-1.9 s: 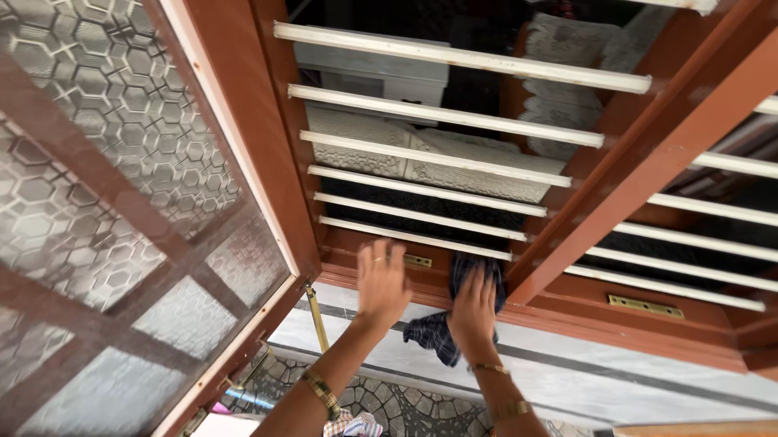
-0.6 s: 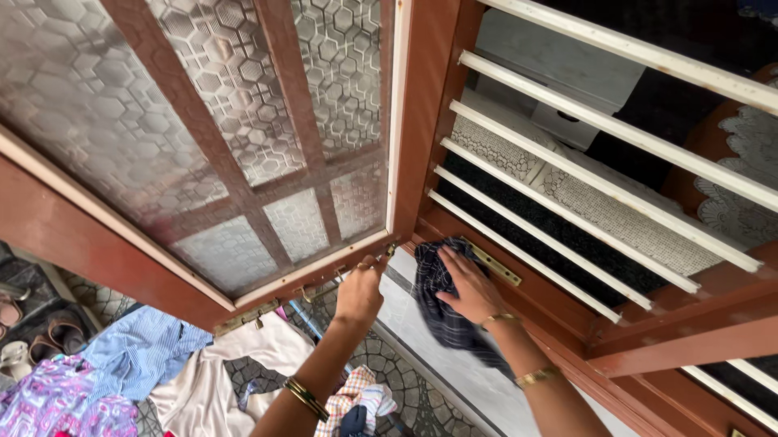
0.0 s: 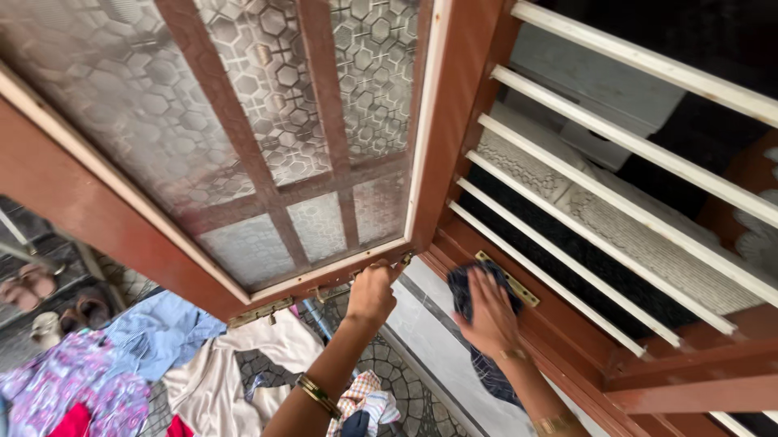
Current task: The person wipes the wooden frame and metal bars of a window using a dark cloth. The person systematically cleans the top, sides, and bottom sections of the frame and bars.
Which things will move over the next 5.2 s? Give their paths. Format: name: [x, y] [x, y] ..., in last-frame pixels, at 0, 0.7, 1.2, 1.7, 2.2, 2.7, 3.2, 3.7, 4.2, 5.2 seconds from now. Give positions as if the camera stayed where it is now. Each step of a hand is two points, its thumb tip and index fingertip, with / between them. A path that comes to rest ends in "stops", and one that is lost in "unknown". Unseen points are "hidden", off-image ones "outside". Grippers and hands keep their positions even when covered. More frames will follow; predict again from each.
dark checked cloth: [480, 318] [417, 297] [420, 301] [472, 346] [431, 261] [434, 268] [578, 76] outside outside hidden
wooden window shutter with patterned glass and brass stay: [267, 121] [240, 111] [270, 100] [288, 92] [278, 59] outside outside outside outside outside
left hand: [384, 289]/[398, 268] [367, 293]/[384, 277] [371, 282]/[380, 278] [375, 278]/[387, 270] [369, 277]/[385, 260] [378, 255]/[377, 253] [406, 186]/[415, 173] outside unknown
right hand: [451, 313]/[471, 270] [437, 284]/[427, 259] [443, 281]/[435, 268] [478, 291]/[492, 297] [451, 234]/[450, 201] [452, 256]/[449, 249] outside outside outside unknown

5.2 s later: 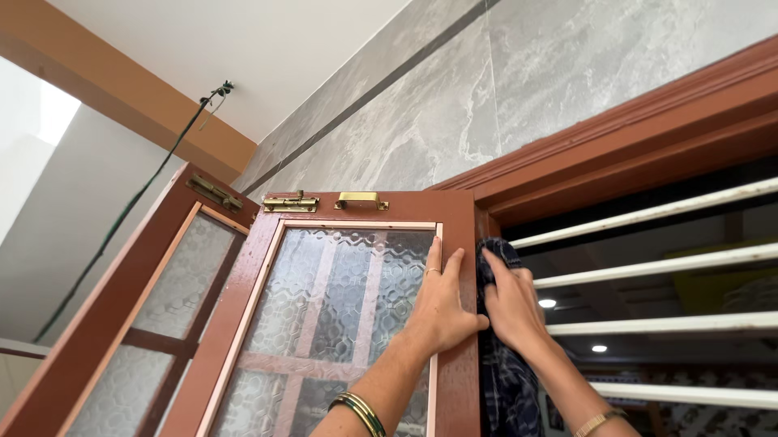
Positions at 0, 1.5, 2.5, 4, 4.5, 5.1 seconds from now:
dark checked cloth: [504, 346] [522, 305] [478, 347] outside outside outside
wooden window shutter with patterned glass and brass stay: [334, 382] [335, 362] [331, 379] outside outside outside
left hand: [487, 326]/[453, 249] [482, 324]/[448, 255] [464, 321]/[440, 249] outside/[427, 396] outside/[430, 412] outside
right hand: [493, 289]/[490, 249] [496, 235]/[473, 204] [484, 286]/[478, 245] outside outside outside

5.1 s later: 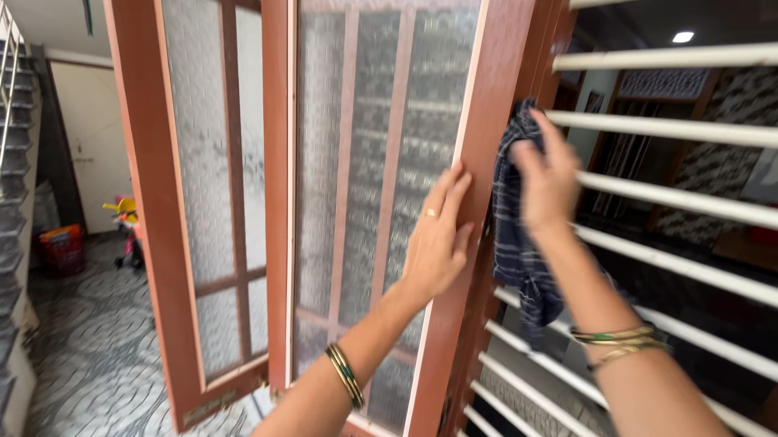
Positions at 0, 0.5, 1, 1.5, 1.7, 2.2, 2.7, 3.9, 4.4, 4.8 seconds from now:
dark checked cloth: [520, 225] [455, 404] outside outside outside outside outside outside outside outside
wooden window shutter with patterned glass and brass stay: [383, 164] [366, 192] [362, 239] [371, 259] [368, 266] [360, 288] [356, 307] [351, 299] stops
left hand: [470, 229]/[468, 171] [453, 286]/[453, 230] [446, 342]/[445, 297] [439, 416]/[449, 360] [430, 426]/[450, 373] outside/[445, 383] outside/[442, 385] outside outside outside
right hand: [526, 158]/[538, 125] [465, 349]/[473, 324] [458, 419]/[470, 391] [505, 374]/[513, 350] [466, 431]/[479, 398] outside outside outside outside outside

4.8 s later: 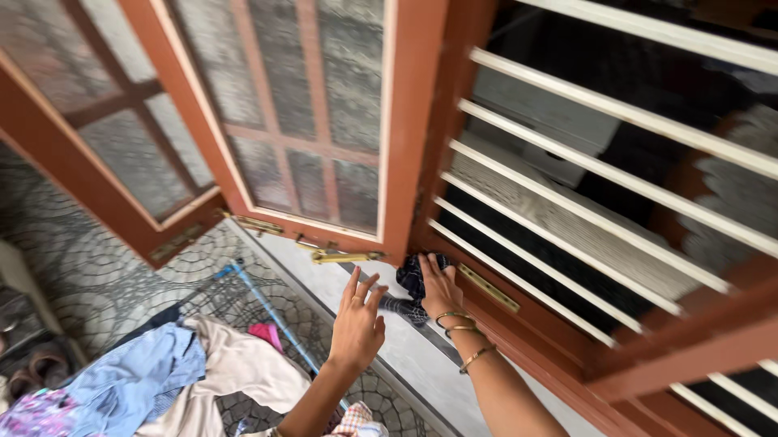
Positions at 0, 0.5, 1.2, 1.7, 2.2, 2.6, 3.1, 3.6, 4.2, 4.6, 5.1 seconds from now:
dark checked cloth: [413, 289] [445, 343] [428, 286] [407, 291] [431, 279] [399, 311] [427, 261] [408, 235] [427, 313] [381, 287] [405, 230]
wooden window shutter with patterned glass and brass stay: [292, 79] [292, 79] [292, 79] [292, 79] [271, 21] [263, 23] [255, 25] [214, 7] outside outside outside
left hand: [376, 321]/[386, 290] [364, 326]/[370, 297] [354, 312]/[359, 287] [366, 263]/[384, 212] [379, 240]/[401, 190] [378, 242]/[400, 191] [381, 245]/[396, 192] [378, 244]/[386, 193] [375, 257]/[383, 200] [372, 270]/[364, 267] [373, 204]/[370, 179]
right hand: [433, 299]/[421, 255] [431, 286]/[422, 276] [438, 230]/[448, 212] [417, 246]/[420, 227] [423, 248]/[425, 237] [418, 242]/[421, 217] [426, 207]/[436, 183] [425, 204]/[431, 185] [410, 296]/[391, 270] [382, 281]/[381, 235] [398, 184]/[406, 174]

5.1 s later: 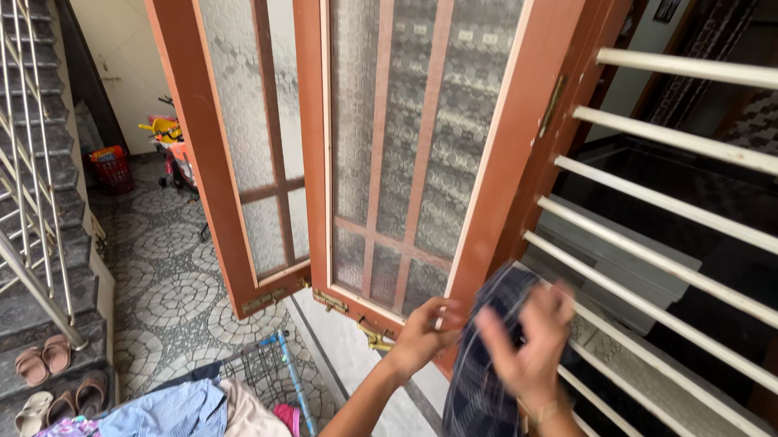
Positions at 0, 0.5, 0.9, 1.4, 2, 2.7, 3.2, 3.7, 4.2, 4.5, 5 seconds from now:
dark checked cloth: [489, 352] [457, 344] [464, 252] [446, 385] [486, 337] [505, 113] [571, 54] outside outside outside outside
left hand: [452, 325]/[451, 302] [426, 284]/[425, 270] [417, 318]/[417, 314] [422, 339]/[422, 334] [423, 330]/[423, 324] [408, 210]/[407, 201] [468, 34]/[468, 15] outside outside outside outside
right hand: [486, 311]/[493, 304] [450, 325]/[472, 314] [462, 240]/[490, 251] [457, 364]/[489, 372] [469, 326]/[505, 321] [493, 85]/[530, 46] [521, 74]/[555, 29] outside outside outside outside

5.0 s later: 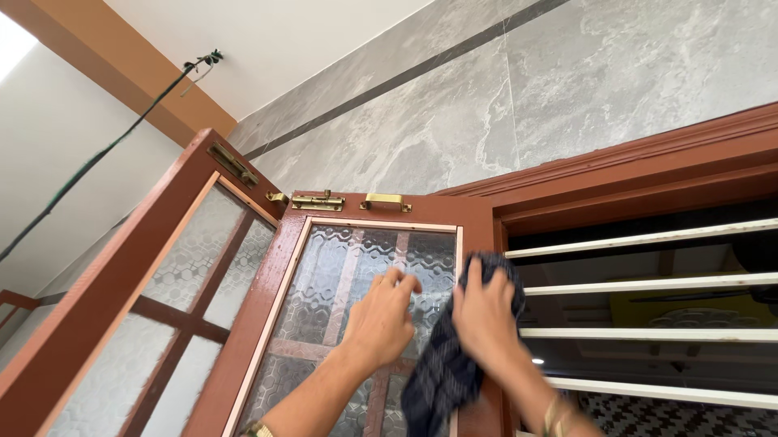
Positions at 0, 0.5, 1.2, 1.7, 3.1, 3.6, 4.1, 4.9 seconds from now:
dark checked cloth: [459, 340] [463, 249] [470, 254] [426, 231] [373, 240] [385, 240] [372, 231] [359, 199]
wooden window shutter with patterned glass and brass stay: [359, 388] [359, 388] [356, 324] [342, 319] [359, 306] [362, 297] [363, 293] [325, 256]
left hand: [403, 316]/[415, 293] [409, 294]/[424, 266] [319, 240]/[290, 216] [297, 240]/[286, 256] [303, 237]/[293, 250] [309, 239]/[309, 249] [307, 237]/[295, 249] [302, 205]/[276, 215]
right hand: [456, 293]/[477, 262] [464, 202]/[476, 184] [459, 209]/[471, 190] [400, 213]/[411, 185] [347, 218]/[368, 190] [358, 213]/[364, 196] [329, 216]/[356, 182] [341, 183]/[349, 165]

